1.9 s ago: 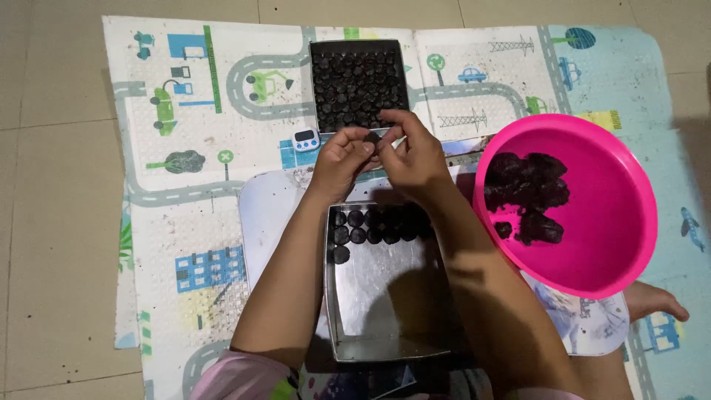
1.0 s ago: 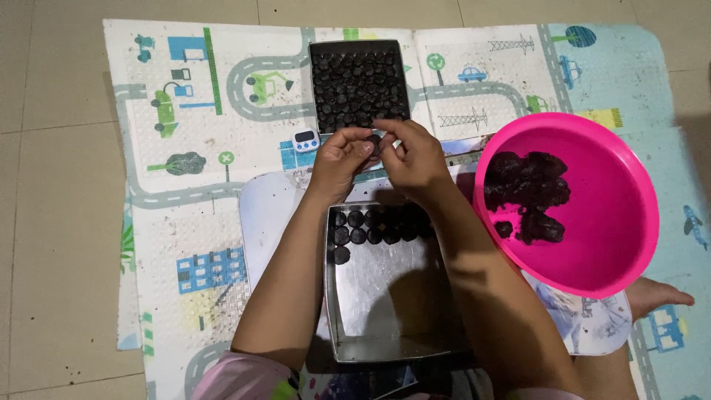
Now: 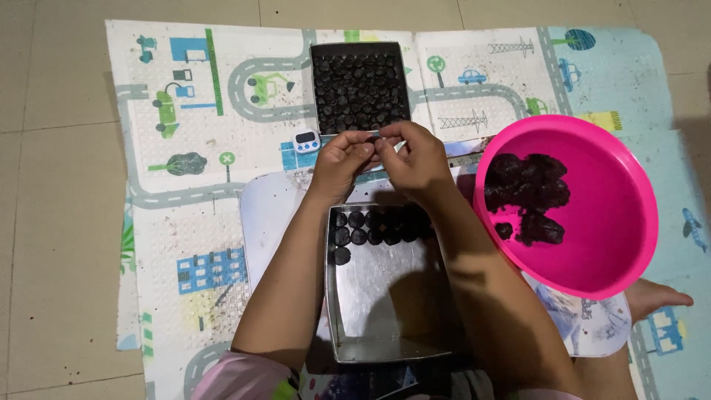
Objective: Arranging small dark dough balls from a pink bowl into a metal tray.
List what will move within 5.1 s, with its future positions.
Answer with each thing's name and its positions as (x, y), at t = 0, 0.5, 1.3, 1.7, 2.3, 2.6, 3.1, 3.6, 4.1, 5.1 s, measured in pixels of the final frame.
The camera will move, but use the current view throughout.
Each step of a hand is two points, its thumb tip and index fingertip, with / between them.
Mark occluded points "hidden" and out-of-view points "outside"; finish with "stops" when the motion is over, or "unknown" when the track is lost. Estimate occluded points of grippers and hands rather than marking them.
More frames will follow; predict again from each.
small dark dough ball: (373, 140) (373, 140) (377, 141) (375, 144) (378, 142) (381, 144) (389, 136) (390, 128) (361, 191) (366, 250)
left hand: (373, 145)/(370, 135) (368, 144)/(367, 133) (373, 149)/(370, 135) (373, 150)/(373, 144) (372, 146)/(372, 143) (376, 149)/(376, 147) (380, 155)/(380, 158) (380, 154)/(379, 162) (382, 155)/(382, 161) (377, 151)/(382, 155)
right hand: (386, 145)/(383, 134) (381, 150)/(380, 132) (385, 152)/(380, 131) (384, 153)/(380, 130) (387, 148)/(378, 132) (385, 146)/(382, 141) (403, 128)/(398, 121) (394, 137)/(399, 112) (362, 194)/(350, 185) (379, 257)/(373, 240)

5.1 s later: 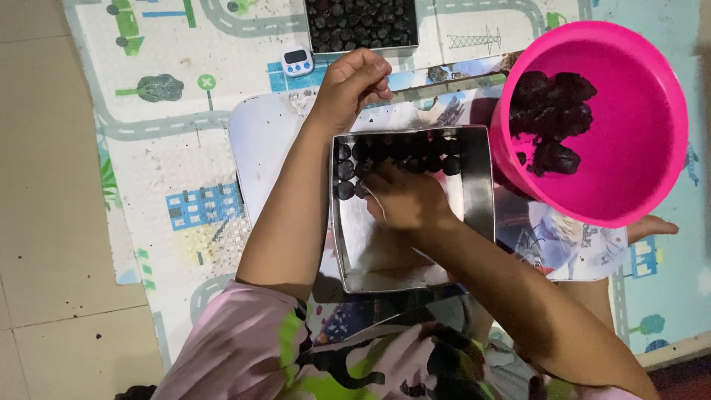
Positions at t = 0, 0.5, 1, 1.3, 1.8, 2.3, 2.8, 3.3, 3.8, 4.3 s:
printed lap table: (424, 183) (424, 183) (424, 183) (424, 183) (424, 183) (424, 183) (424, 183) (424, 183) (424, 183) (438, 204)
square metal tray: (412, 209) (412, 209) (412, 209) (412, 209) (412, 209) (412, 209) (412, 209) (412, 209) (412, 209) (398, 199)
pink plastic bowl: (591, 124) (591, 124) (591, 124) (591, 124) (591, 124) (591, 124) (591, 124) (591, 124) (591, 124) (604, 96)
left hand: (380, 66)/(385, 72) (381, 65)/(386, 68) (377, 64)/(382, 65) (379, 63)/(382, 66) (379, 63)/(384, 65) (378, 59)/(383, 61) (374, 51)/(379, 55) (363, 48)/(370, 50) outside/(348, 15) (188, 105)/(152, 85)
right hand: (375, 195)/(369, 176) (509, 180)/(514, 145) (529, 172)/(515, 152) (531, 177)/(521, 161) (545, 177)/(546, 173) (535, 171)/(546, 174) (549, 164)/(555, 160) (571, 147)/(570, 139) outside (635, 147)/(637, 141)

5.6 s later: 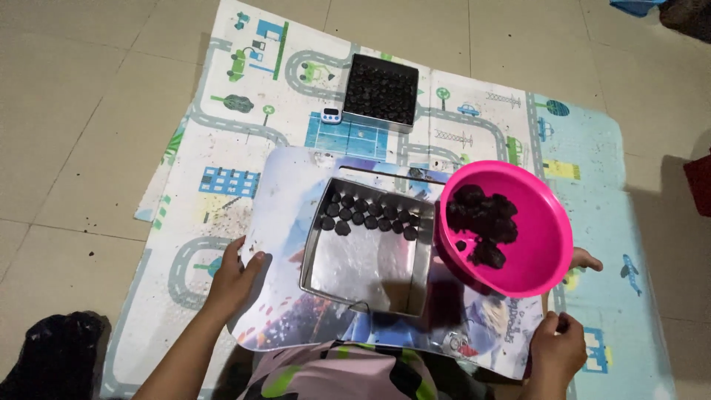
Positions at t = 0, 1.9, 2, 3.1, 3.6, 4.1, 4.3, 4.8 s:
printed lap table: (394, 256) (362, 282) stops
square metal tray: (370, 247) (328, 270) stops
pink plastic bowl: (504, 229) (455, 262) stops
left hand: (260, 258)/(244, 241) (222, 205)/(260, 221) (270, 193)/(286, 172) (291, 199)/(300, 192) (315, 202)/(316, 192) (326, 211)/(322, 212) (325, 209)/(319, 216) (320, 198)/(319, 215)

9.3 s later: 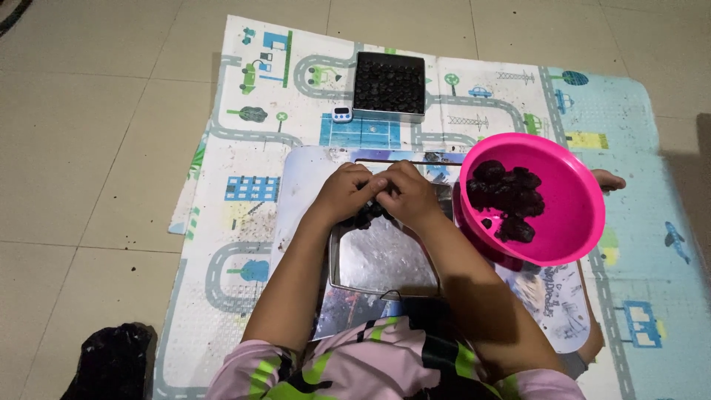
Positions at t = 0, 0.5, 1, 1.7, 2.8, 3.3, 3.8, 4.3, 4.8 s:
small dark dough ball: hidden (384, 186) (385, 185) (386, 184) (388, 184) (388, 185) (386, 185) (389, 186) (396, 199)
left hand: (383, 178)/(373, 196) (380, 176)/(374, 196) (380, 175)/(372, 195) (382, 177)/(375, 191) (381, 177)/(374, 195) (382, 178)/(372, 196) (379, 171)/(374, 193) (379, 172)/(375, 193) (380, 169)/(378, 172)
right hand: (377, 186)/(378, 179) (373, 192)/(375, 173) (377, 186)/(376, 178) (379, 184)/(376, 174) (380, 187)/(382, 179) (379, 183)/(378, 178) (375, 188)/(378, 172) (378, 189)/(379, 179) (392, 206)/(388, 191)

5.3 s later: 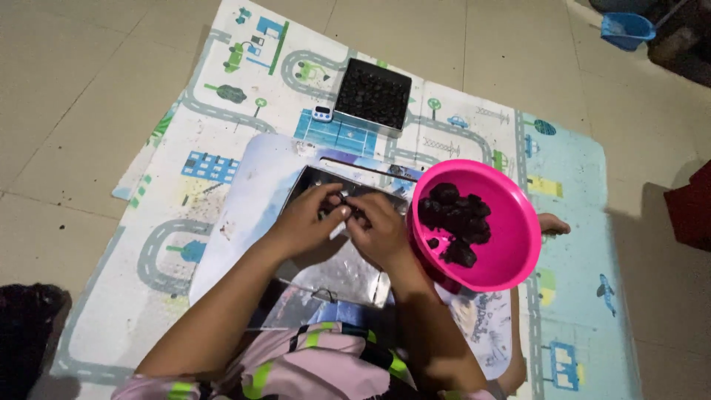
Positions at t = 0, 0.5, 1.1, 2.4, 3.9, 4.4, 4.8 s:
small dark dough ball: (345, 206) (353, 218) (351, 213) (348, 212) stops
left hand: (346, 215)/(343, 190) (354, 229)/(348, 229) (346, 220)/(345, 218) (340, 218)/(344, 208) (339, 213)/(343, 204) (338, 210)/(340, 204) (337, 212)/(342, 199)

